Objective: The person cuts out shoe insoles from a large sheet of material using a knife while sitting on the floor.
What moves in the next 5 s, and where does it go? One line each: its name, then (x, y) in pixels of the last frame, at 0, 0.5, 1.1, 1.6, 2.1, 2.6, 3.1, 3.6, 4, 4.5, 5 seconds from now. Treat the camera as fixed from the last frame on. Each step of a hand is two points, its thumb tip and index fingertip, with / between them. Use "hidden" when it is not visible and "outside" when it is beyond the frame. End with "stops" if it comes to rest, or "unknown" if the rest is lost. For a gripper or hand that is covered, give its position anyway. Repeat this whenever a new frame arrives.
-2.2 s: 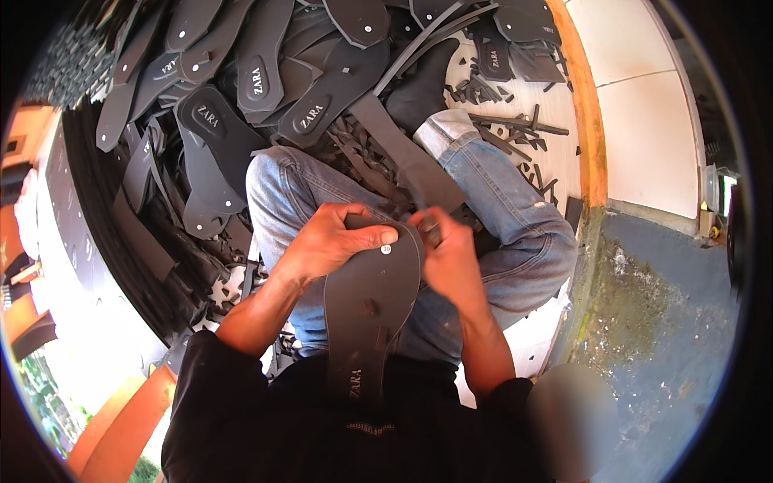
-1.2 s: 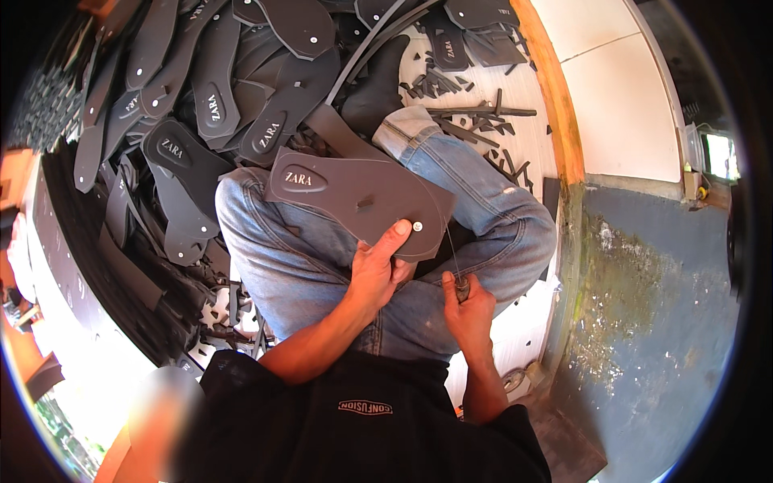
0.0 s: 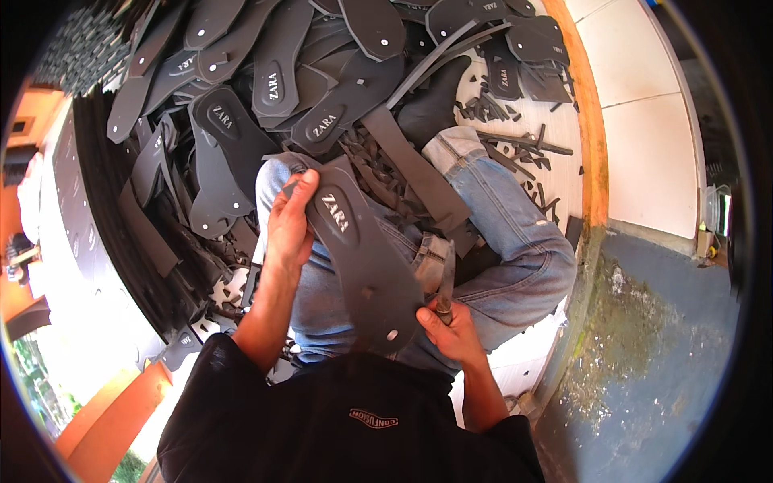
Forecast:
knife: (443, 297) (430, 287) (538, 208) (496, 271) (471, 253) (465, 249) (488, 216) (466, 299) (438, 251) (469, 254) (453, 246)
black ZARA insole: (362, 260) (363, 310) (388, 263) (403, 200) (398, 188) (394, 191) (382, 231) (381, 234) (372, 239) hidden hidden
large black sheet with insole outlines: (82, 223) (82, 223) (82, 223) (82, 223) (82, 223) (82, 223) (82, 223) (82, 223) (82, 223) (82, 223) (100, 245)
left hand: (313, 177)/(329, 180) (377, 230)/(380, 239) (375, 200)/(398, 216) (456, 209)/(458, 226) (453, 187)/(451, 201) (448, 196)/(445, 205) (424, 271)/(423, 262) (422, 272)/(421, 265) (414, 289)/(414, 274) (133, 110)/(145, 105) (138, 336)/(134, 347)
right hand: (420, 308)/(431, 316) (421, 290)/(433, 299) (493, 214)/(485, 222) (481, 268)/(487, 290) (461, 266)/(465, 284) (454, 259)/(456, 274) (469, 238)/(472, 251) (458, 315)/(463, 326) (439, 276)/(440, 277) (449, 266)/(453, 279) (439, 259)/(447, 263)

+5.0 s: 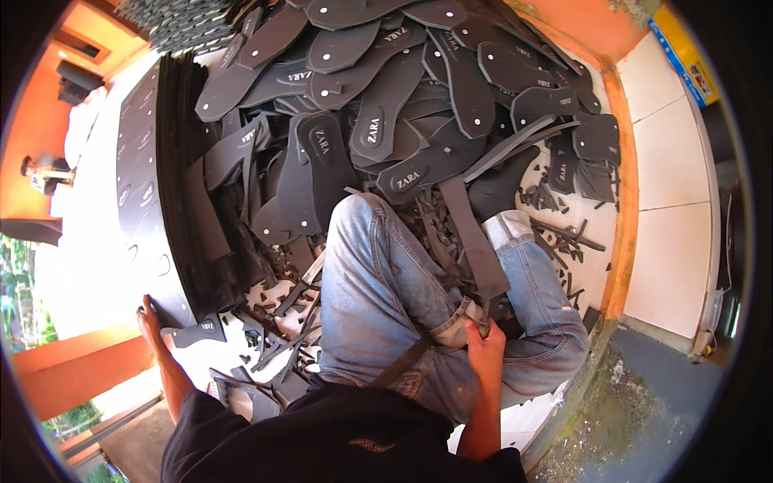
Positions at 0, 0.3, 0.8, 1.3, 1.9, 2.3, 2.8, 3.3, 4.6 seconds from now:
knife: (486, 314) (482, 317) (491, 294) (610, 321) (604, 312) (567, 309) (557, 314) (512, 322) (461, 331)
large black sheet with insole outlines: (143, 199) (165, 204) (305, 206) (407, 217) (448, 236) (446, 235) (444, 240) (428, 244) (440, 250)
left hand: (148, 298)/(139, 306) (146, 286)/(161, 287) (406, 290)/(408, 288) (263, 257)/(275, 244) (448, 296)/(447, 283) (444, 292)/(445, 283) (382, 290)/(389, 281) (406, 292)/(412, 292) (465, 291)/(458, 300)
right hand: (471, 323)/(475, 328) (468, 319)/(473, 322) (438, 295)/(435, 298) (585, 306)/(580, 301) (577, 304)/(567, 299) (538, 307)/(529, 306) (533, 309)/(523, 308) (477, 333)/(469, 335) (446, 351)/(446, 349)

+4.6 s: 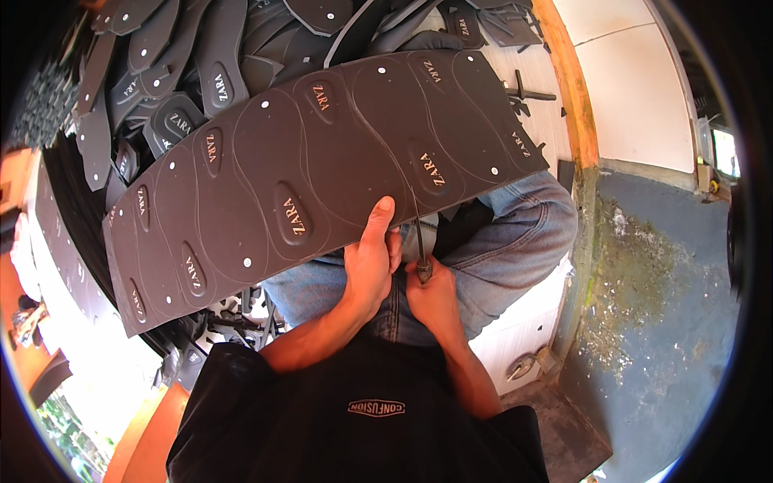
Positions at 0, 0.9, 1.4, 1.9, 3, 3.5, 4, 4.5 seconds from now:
knife: (420, 242) (410, 225) hidden hidden hidden (447, 99) (477, 147) (549, 194)
large black sheet with insole outlines: (326, 169) (327, 168) (320, 167) (311, 163) (232, 221) (239, 214) (239, 206) (389, 102)
short black sheet section with two insole outlines: hidden hidden hidden hidden (453, 116) (531, 99) stops
left hand: (388, 199)/(388, 212) (385, 200)/(386, 214) (385, 202)/(387, 219) (387, 201)/(389, 215) (380, 258)/(389, 281) (411, 220)/(417, 251) (278, 301)/(258, 276) (287, 51)/(321, 59)
right hand: (413, 270)/(413, 268) (401, 231)/(403, 227) (395, 205)/(392, 188) (371, 176)/(376, 160) (358, 108)/(364, 108) (428, 131)/(428, 158) (448, 188)/(440, 194) (500, 218)/(494, 215)

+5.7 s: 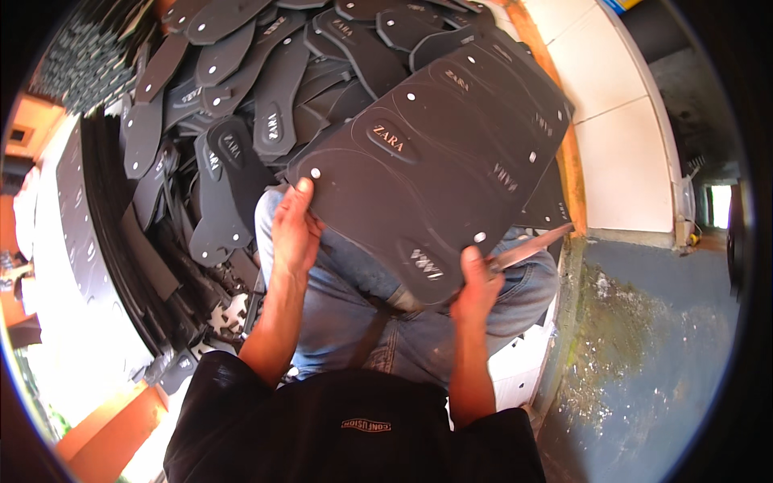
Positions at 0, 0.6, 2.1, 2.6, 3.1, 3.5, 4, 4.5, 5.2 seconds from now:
knife: (523, 251) (510, 257) (437, 338) (427, 337) (425, 330) (420, 324) hidden hidden hidden
large black sheet with insole outlines: (435, 163) (477, 170) (436, 226) (433, 226) (429, 225) (430, 224) (430, 220) stops
left hand: (305, 181)/(322, 178) (388, 211)/(405, 196) (363, 259)/(371, 257) (365, 262)/(376, 265) (365, 264)/(377, 274) (364, 262)/(377, 276) (369, 259)/(382, 274) (371, 254)/(383, 272) (365, 254)/(378, 267)
right hand: (469, 248)/(466, 246) (464, 259)/(450, 254) (432, 364)/(428, 356) (422, 357)/(418, 353) (419, 340)/(417, 342) (412, 323)/(415, 325) (398, 309)/(401, 292) (379, 290)/(389, 269) (380, 272)/(391, 255)

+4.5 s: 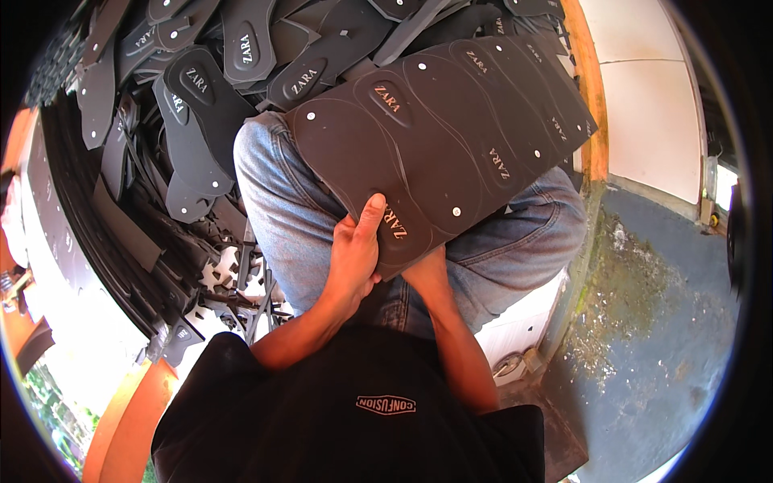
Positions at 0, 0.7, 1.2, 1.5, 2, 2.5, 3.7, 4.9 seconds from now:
knife: hidden hidden hidden hidden hidden (308, 73) (452, 243) (489, 251)
large black sheet with insole outlines: (447, 147) (444, 140) (439, 138) (438, 137) (434, 134) (482, 117) stops
black ZARA insole: hidden hidden hidden hidden hidden (341, 192) (399, 303) (421, 189)
left hand: (378, 192)/(392, 212) (370, 191)/(385, 205) (367, 191)/(381, 208) (364, 191)/(383, 210) (361, 192)/(381, 213) (341, 217)/(366, 232) (418, 219)/(413, 224) (442, 220)/(442, 206)
right hand: (387, 232)/(397, 205) (386, 209)/(399, 189) (386, 186)/(399, 166) (386, 169)/(400, 149) (385, 149)/(399, 132) (341, 119)/(355, 107) (450, 255)/(462, 264) (483, 262)/(492, 282)

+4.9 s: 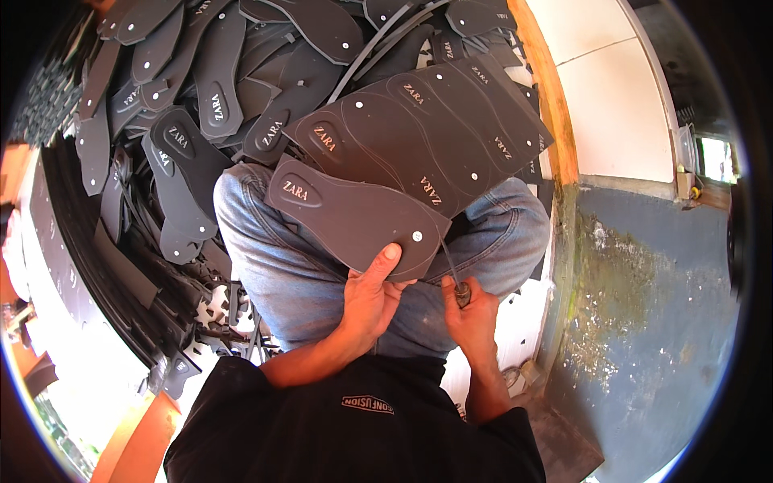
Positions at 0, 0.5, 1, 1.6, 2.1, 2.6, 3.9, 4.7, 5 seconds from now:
knife: (454, 269) (439, 240) (431, 286) (412, 262) (494, 227) (443, 283) (475, 251) (460, 302) (444, 298)
large black sheet with insole outlines: (423, 130) (423, 130) (423, 130) (423, 130) (423, 130) (423, 130) (423, 148) (395, 176) (406, 189)
black ZARA insole: (360, 220) (333, 240) (312, 294) (343, 313) (318, 128) (349, 213) (97, 71) stops
left hand: (393, 245)/(395, 232) (373, 281)/(374, 264) (274, 206)/(283, 216) (372, 245)/(368, 250) (282, 212)/(279, 197) (392, 247)/(388, 239) (356, 218)/(362, 216) (355, 236)/(359, 222) (362, 257)/(365, 247)
right hand: (448, 281)/(461, 299) (421, 266)/(428, 277) (402, 309)/(412, 318) (406, 274)/(425, 282) (460, 247)/(468, 270) (438, 296)/(449, 308) (447, 277)/(453, 279) (430, 319)/(431, 316) (428, 323)/(427, 321)

